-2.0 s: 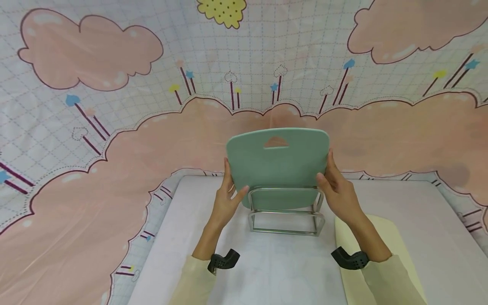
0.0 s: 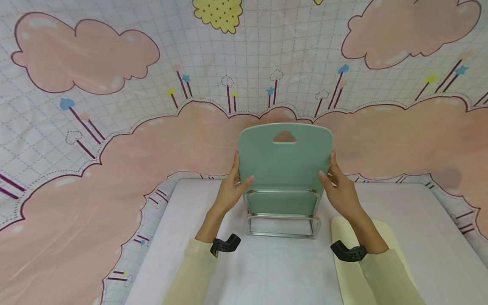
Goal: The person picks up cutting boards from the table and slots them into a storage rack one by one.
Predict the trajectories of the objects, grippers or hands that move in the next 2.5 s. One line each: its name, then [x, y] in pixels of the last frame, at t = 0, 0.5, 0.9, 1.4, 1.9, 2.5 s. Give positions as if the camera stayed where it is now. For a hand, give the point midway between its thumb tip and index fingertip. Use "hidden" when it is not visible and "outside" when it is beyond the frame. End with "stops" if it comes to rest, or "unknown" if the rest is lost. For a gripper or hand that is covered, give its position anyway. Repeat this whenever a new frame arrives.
left hand: [239, 164] [241, 162] [238, 165] [234, 184] [279, 226] [310, 250]
right hand: [321, 163] [321, 163] [322, 164] [334, 176] [350, 201] [374, 232]

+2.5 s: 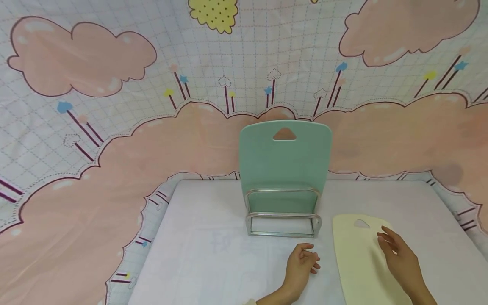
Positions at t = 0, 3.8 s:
cream cutting board: [371, 259] [391, 250]
left hand: [310, 249] [349, 241]
right hand: [375, 231] [423, 246]

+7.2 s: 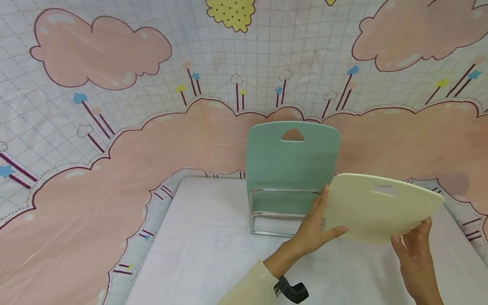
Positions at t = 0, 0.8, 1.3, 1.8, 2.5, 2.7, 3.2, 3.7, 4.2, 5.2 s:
cream cutting board: [377, 212] [364, 209] [360, 207] [355, 206] [346, 205] [344, 204] [335, 202] [327, 201] [317, 201] [301, 203]
left hand: [330, 206] [320, 203] [314, 201] [311, 201] [304, 200] [301, 200] [294, 198] [287, 198] [279, 198] [263, 201]
right hand: [395, 222] [389, 218] [383, 215] [379, 212] [373, 210] [372, 209] [363, 208] [357, 207] [348, 207] [332, 207]

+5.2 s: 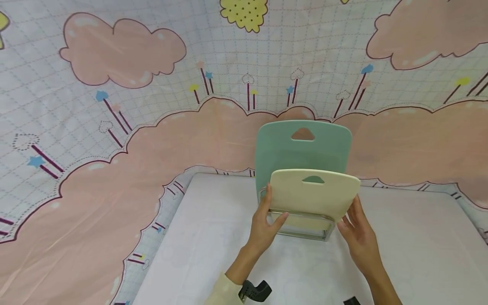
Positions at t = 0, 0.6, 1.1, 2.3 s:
cream cutting board: [310, 202] [302, 203] [298, 206] [299, 202]
right hand: [341, 208] [331, 208] [327, 209] [324, 204]

